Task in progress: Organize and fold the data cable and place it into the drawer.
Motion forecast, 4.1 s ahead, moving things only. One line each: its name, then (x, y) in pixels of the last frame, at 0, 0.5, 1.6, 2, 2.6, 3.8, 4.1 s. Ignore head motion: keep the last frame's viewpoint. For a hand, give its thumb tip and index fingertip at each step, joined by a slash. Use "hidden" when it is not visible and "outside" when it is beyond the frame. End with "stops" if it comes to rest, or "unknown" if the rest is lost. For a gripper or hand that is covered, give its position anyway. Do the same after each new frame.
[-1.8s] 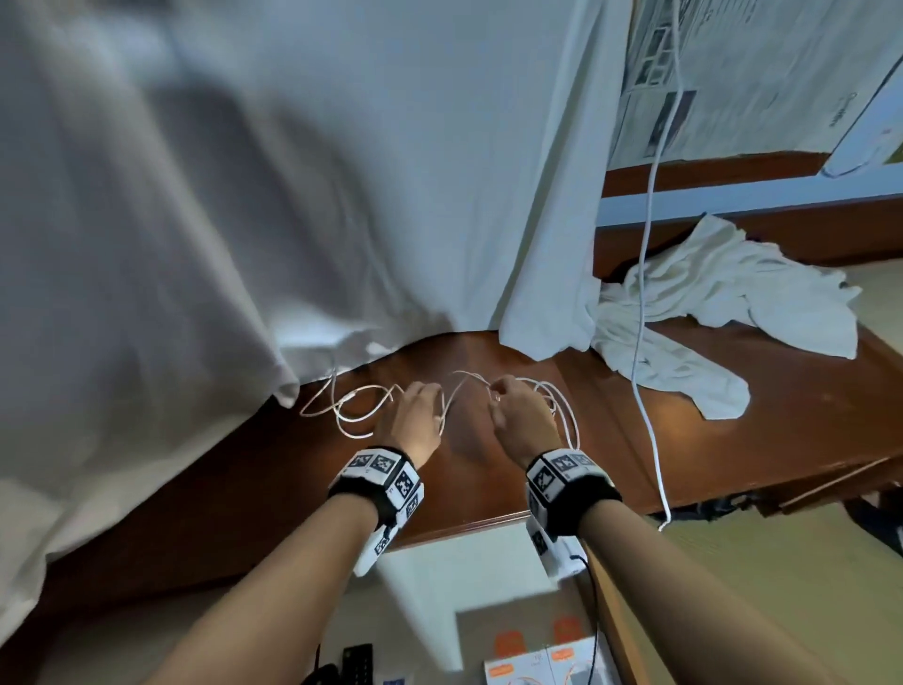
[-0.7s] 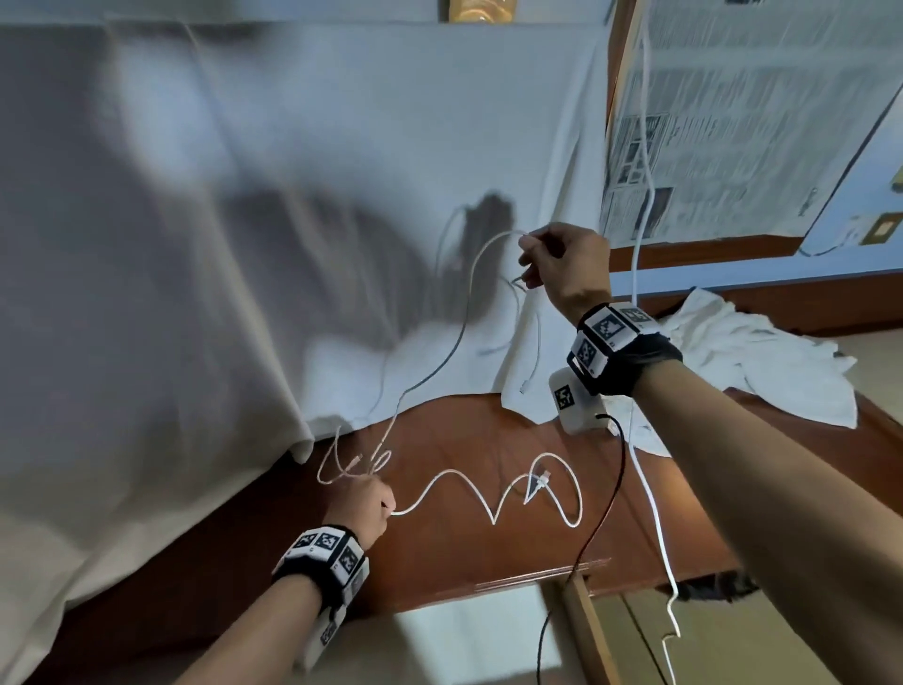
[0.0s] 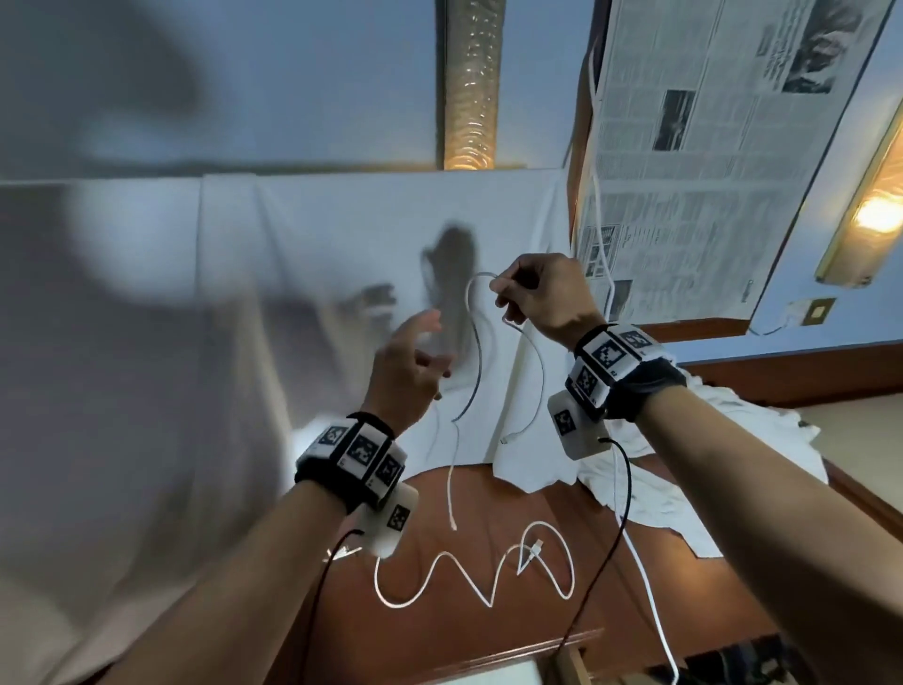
white data cable: (470, 308) (422, 230) (264, 216) (272, 378) (278, 307) (179, 241) (242, 329)
left hand: (446, 357)/(437, 318) (405, 211)/(405, 227) (269, 210)/(278, 216) (213, 50)/(222, 98) (80, 191)/(16, 150) (170, 196)/(193, 233) (297, 172)/(311, 202)
right hand: (498, 282)/(500, 293) (483, 266)/(479, 282) (337, 219)/(335, 258) (222, 224)/(219, 276) (332, 192)/(378, 247) (358, 178)/(416, 228) (299, 149)/(342, 208)

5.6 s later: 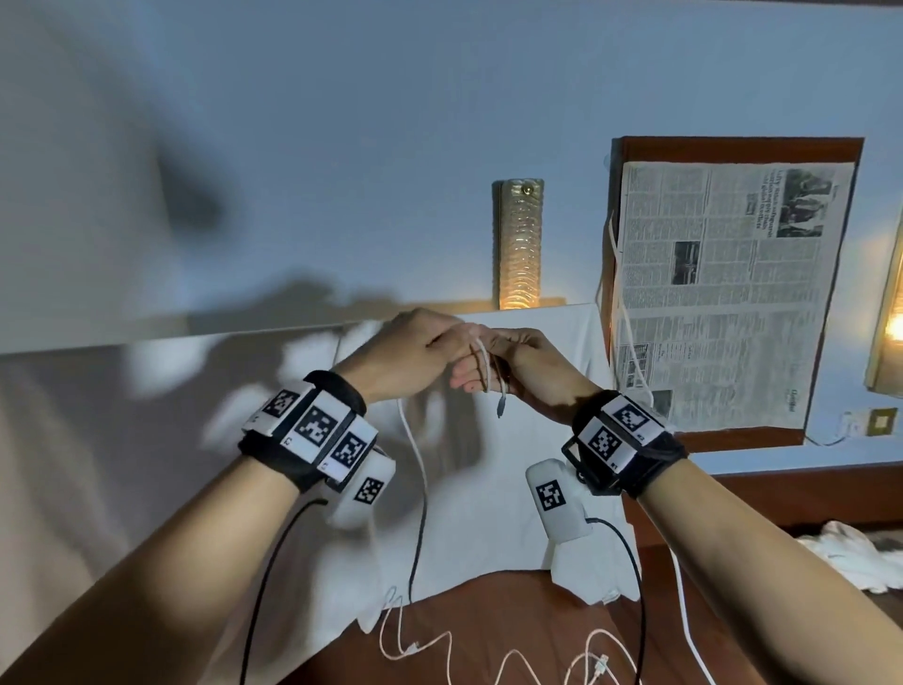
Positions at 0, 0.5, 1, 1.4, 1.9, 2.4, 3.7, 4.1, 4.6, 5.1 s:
white data cable: (408, 427) (469, 340) (476, 337) (489, 374) (467, 381) (487, 379) (479, 383) (471, 383) stops
left hand: (477, 325)/(452, 362) (452, 309)/(443, 340) (418, 406)/(419, 435) (489, 385)/(471, 412) (455, 335)/(438, 361) (471, 453)/(455, 460) (471, 388)/(472, 400) (459, 355)/(458, 340) (456, 341)/(465, 378) (458, 345)/(452, 380)
right hand: (478, 330)/(454, 355) (476, 325)/(467, 349) (516, 304)/(509, 311) (482, 337)/(469, 363) (470, 338)/(465, 365) (485, 327)/(476, 352) (467, 337)/(460, 378) (468, 341)/(468, 392) (463, 340)/(449, 378) (472, 343)/(466, 369)

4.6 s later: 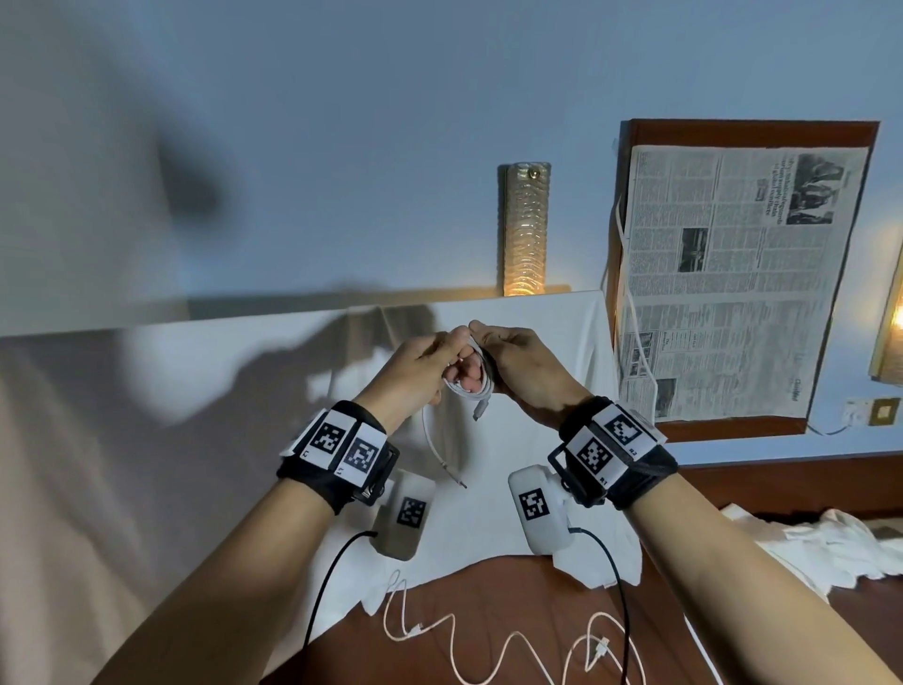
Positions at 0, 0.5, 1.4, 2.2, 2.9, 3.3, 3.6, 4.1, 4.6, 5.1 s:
white data cable: (473, 371) (475, 369) (473, 369) (464, 366) (479, 351) (474, 351) (463, 350) (499, 341) (505, 338) (466, 374)
left hand: (464, 326)/(472, 363) (466, 330)/(459, 365) (462, 328)/(477, 345) (447, 323)/(453, 345) (440, 363)/(444, 382) (411, 381)/(412, 380) (443, 341)/(457, 350) (449, 366)/(458, 374) (425, 337)/(449, 390) (461, 315)/(473, 356)
right hand: (471, 325)/(456, 363) (480, 328)/(474, 354) (466, 368)/(490, 368) (487, 357)/(480, 384) (508, 353)/(503, 353) (503, 350)/(503, 355) (491, 345)/(486, 353) (530, 341)/(519, 341) (534, 317)/(519, 331) (466, 329)/(462, 321)

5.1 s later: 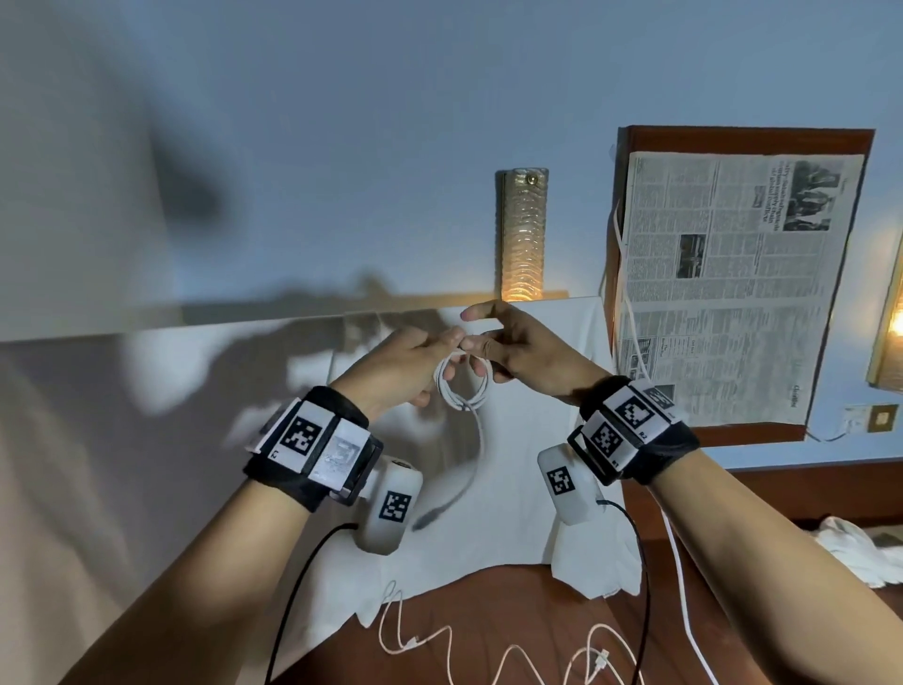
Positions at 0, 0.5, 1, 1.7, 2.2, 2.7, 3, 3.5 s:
white data cable: (463, 383) (436, 358) (444, 346) (452, 343) (462, 357) (460, 358) (458, 362) (454, 355)
left hand: (458, 322)/(470, 364) (418, 320)/(435, 341) (419, 322)/(433, 339) (429, 317)/(440, 335) (444, 333)/(454, 355) (446, 343)/(464, 340) (449, 335)/(464, 347) (456, 344)/(461, 352)
right hand: (463, 336)/(459, 329) (472, 399)/(442, 380) (511, 348)/(506, 336) (490, 392)/(489, 394) (483, 362)/(465, 354) (458, 342)/(453, 331) (463, 340)/(460, 331) (490, 324)/(491, 333)

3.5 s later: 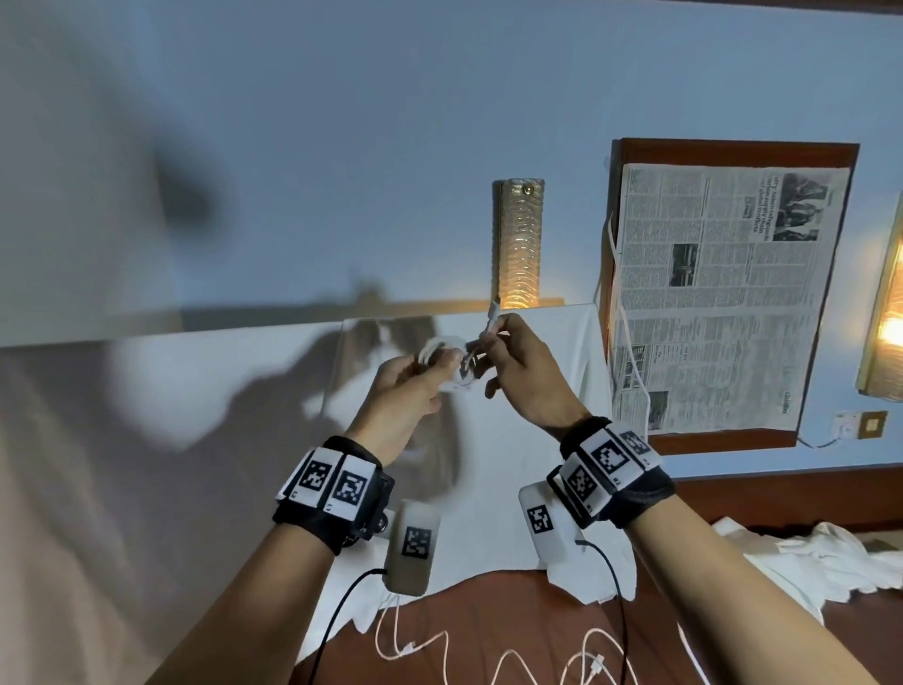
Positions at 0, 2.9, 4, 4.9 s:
white data cable: (451, 362) hidden outside outside
white data cable: (508, 653) (508, 653) (508, 653) (480, 540)

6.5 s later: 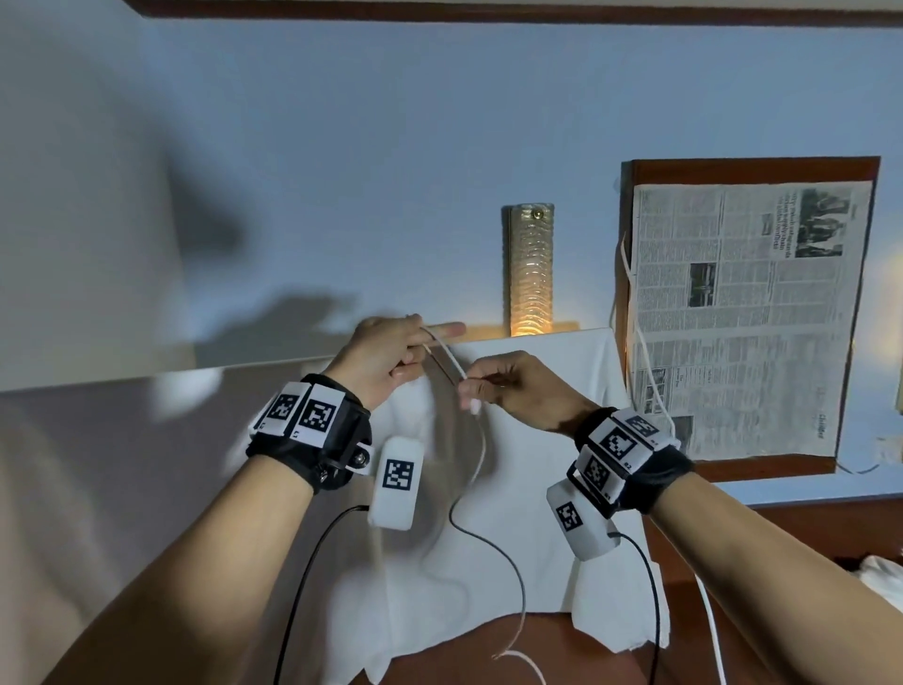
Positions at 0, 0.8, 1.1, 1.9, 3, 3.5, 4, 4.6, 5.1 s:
white data cable: (466, 487) (430, 384) (440, 486) (426, 507) (512, 505) (444, 365) (419, 355) (489, 425) (431, 444)
left hand: (419, 319)/(418, 328) (343, 349)/(341, 337) (432, 347)/(426, 376) (426, 382)/(413, 411) (448, 374)/(455, 362) (390, 344)/(388, 366) (361, 340)/(367, 361) (477, 470)/(451, 504) (503, 320)/(488, 353)
right hand: (458, 390)/(464, 404) (475, 338)/(495, 371) (479, 348)/(501, 374) (508, 379)/(536, 412) (499, 373)/(522, 403) (532, 361)/(558, 389) (538, 367)/(552, 381) (547, 298)/(530, 308) (515, 339)/(495, 353)

